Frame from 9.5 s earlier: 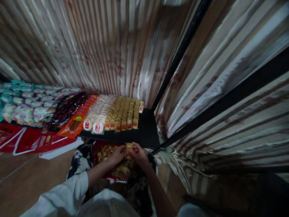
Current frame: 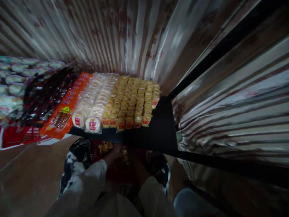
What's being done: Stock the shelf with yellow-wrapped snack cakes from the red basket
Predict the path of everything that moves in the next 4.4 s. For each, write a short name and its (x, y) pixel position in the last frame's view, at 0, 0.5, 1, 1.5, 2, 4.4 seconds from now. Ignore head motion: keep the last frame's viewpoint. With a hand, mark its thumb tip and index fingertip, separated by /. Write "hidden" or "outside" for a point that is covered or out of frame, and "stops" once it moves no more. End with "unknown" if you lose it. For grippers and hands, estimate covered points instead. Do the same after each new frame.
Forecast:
yellow-wrapped snack cake: hidden hidden (124, 159) (129, 168) (136, 171) (156, 107)

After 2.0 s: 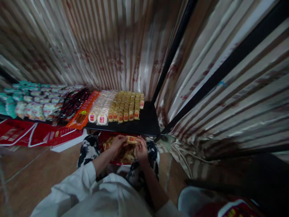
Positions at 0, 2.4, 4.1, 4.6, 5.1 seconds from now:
yellow-wrapped snack cake: (132, 140) (143, 107) stops
right hand: (136, 144)/(135, 140) (144, 110)/(145, 109) (121, 155)/(120, 155) unknown

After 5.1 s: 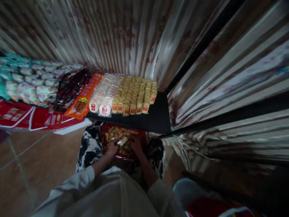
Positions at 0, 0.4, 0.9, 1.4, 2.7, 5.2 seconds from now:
yellow-wrapped snack cake: (123, 141) (127, 142) (129, 138) (142, 129) (153, 103) (152, 103)
left hand: (119, 146)/(121, 140) (120, 146)/(123, 140) (124, 135)/(126, 137) (142, 130)/(143, 128) (154, 117)/(152, 111) unknown

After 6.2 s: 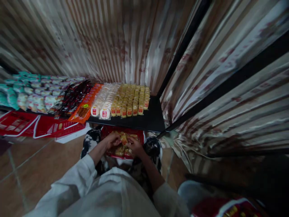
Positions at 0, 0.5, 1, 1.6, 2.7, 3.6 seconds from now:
yellow-wrapped snack cake: (124, 139) (135, 130) (149, 114) (147, 107) (148, 104) (148, 104)
right hand: (126, 144)/(126, 138) (136, 133)/(135, 129) (149, 118)/(149, 114) (149, 109)/(149, 107) (154, 99)/(149, 101) (155, 96)/(149, 98)

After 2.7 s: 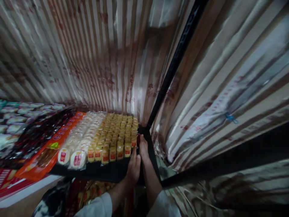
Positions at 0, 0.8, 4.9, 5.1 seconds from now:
left hand: (139, 156)/(138, 149) (139, 157)/(137, 149) (84, 206)/(86, 207) (84, 199)/(87, 196)

